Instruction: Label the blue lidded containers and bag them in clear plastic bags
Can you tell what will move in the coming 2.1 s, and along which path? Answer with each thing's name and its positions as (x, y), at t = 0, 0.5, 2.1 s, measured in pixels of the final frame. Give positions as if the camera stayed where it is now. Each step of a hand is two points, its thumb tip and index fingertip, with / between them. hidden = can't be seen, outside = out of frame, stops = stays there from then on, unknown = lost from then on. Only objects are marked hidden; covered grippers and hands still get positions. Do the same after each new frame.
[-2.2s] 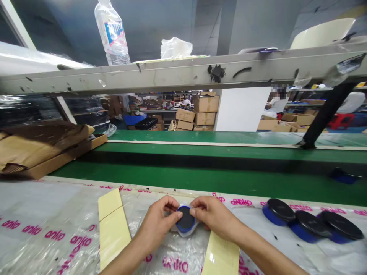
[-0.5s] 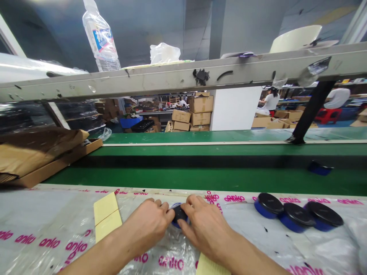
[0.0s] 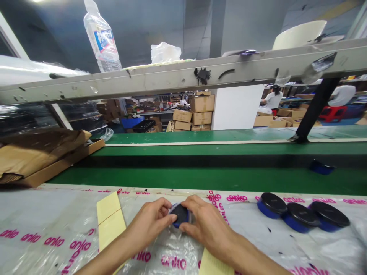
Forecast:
left hand: (176, 214)/(171, 211) (170, 215)/(171, 215) (185, 249)/(179, 197)
right hand: (184, 226)/(180, 213) (186, 222)/(179, 213) (194, 230)/(188, 220)

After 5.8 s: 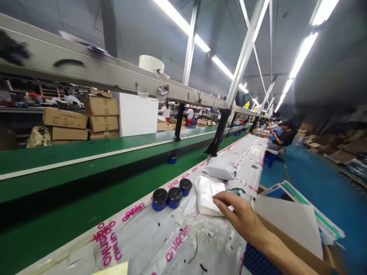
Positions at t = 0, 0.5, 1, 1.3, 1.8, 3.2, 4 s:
yellow label sheet: (114, 270) outside outside outside outside outside outside
right hand: (215, 203)/(212, 205) (221, 211)/(216, 206) outside/(141, 258) outside (129, 260)/(122, 260) (133, 263)/(121, 259) (136, 250)/(129, 235)

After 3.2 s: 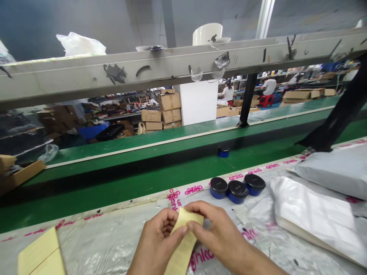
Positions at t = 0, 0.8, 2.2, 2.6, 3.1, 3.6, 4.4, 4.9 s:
yellow label sheet: (183, 241) (178, 235) (180, 239) (177, 242) (180, 244) (182, 245) (182, 248) (185, 251)
left hand: (189, 225)/(185, 226) (182, 218)/(179, 219) (185, 221)/(177, 202) (182, 217)/(176, 222) (184, 219)/(183, 221) (184, 218)/(183, 230) (187, 221)/(187, 235) (189, 226)/(190, 237)
right hand: (192, 224)/(183, 216) (194, 216)/(189, 202) (187, 216)/(193, 234) (186, 218)/(186, 218) (184, 221)/(190, 235) (185, 217)/(189, 233) (189, 223)/(188, 225) (196, 231)/(193, 230)

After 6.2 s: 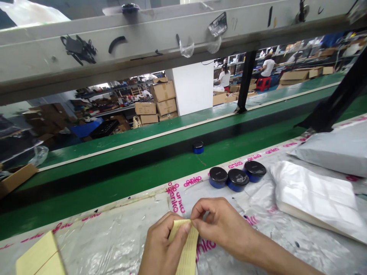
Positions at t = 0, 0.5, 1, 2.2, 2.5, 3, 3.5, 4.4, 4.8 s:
yellow label sheet: (186, 247) (188, 248) (183, 246) (178, 252) stops
blue container with black lid: (198, 147) (198, 147) (198, 147) (186, 150) (186, 250) (173, 252) (175, 236) (197, 217) (202, 216)
left hand: (190, 222)/(190, 236) (190, 220)/(189, 235) (184, 216)/(183, 233) (187, 155)/(184, 147) (177, 234)/(193, 205) (190, 249)/(184, 212) (188, 224)/(184, 195) (192, 220)/(185, 197) (191, 221)/(184, 197)
right hand: (198, 225)/(193, 228) (194, 225)/(194, 229) (195, 218)/(194, 221) (225, 168)/(222, 173) (203, 198)/(204, 200) (194, 209)/(193, 211) (197, 209)/(200, 216) (197, 210)/(200, 216) (200, 210)/(200, 215)

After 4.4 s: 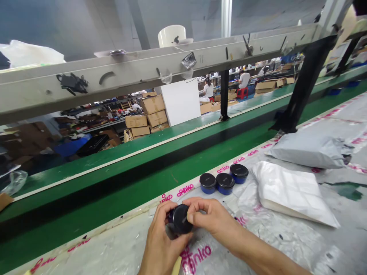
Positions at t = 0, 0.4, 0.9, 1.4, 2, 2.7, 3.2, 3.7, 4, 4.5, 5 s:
blue container with black lid: (181, 219) (182, 219) (185, 219) (185, 219) (185, 220) (190, 222) (192, 213) (190, 213) (186, 213) (186, 219) (186, 219)
small clear plastic bag: hidden hidden hidden hidden hidden hidden hidden hidden (290, 189) (292, 187) (249, 205)
left hand: (187, 230)/(178, 208) (186, 231)/(178, 207) (187, 229)/(178, 207) (189, 229)/(178, 208) (190, 232)/(179, 208) (194, 231)/(182, 207) (196, 222)/(185, 201) (190, 225)/(188, 200) (189, 222)/(183, 201) (194, 228)/(187, 196) (283, 248)/(262, 229)
right hand: (190, 218)/(192, 224) (192, 218)/(192, 222) (193, 218)/(192, 222) (192, 218)/(192, 222) (189, 208)/(186, 205) (188, 201)/(188, 206) (290, 202)/(278, 194) (293, 201)/(286, 200) (296, 190)/(290, 195) (299, 184)/(298, 189) (259, 220)/(266, 228)

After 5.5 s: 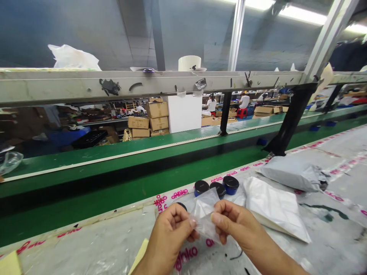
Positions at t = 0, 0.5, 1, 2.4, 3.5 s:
blue container with black lid: (181, 208) (181, 208) (181, 208) (178, 217) (174, 207)
small clear plastic bag: (204, 212) (189, 208) (176, 200) (178, 207) (174, 201)
left hand: (198, 217)/(189, 224) (167, 214)/(179, 212) (166, 199)/(172, 191) (158, 223)/(168, 226) (166, 202)/(166, 210)
right hand: (210, 213)/(216, 223) (206, 212)/(199, 219) (196, 214)/(183, 206) (195, 218)/(190, 222) (186, 214)/(182, 217)

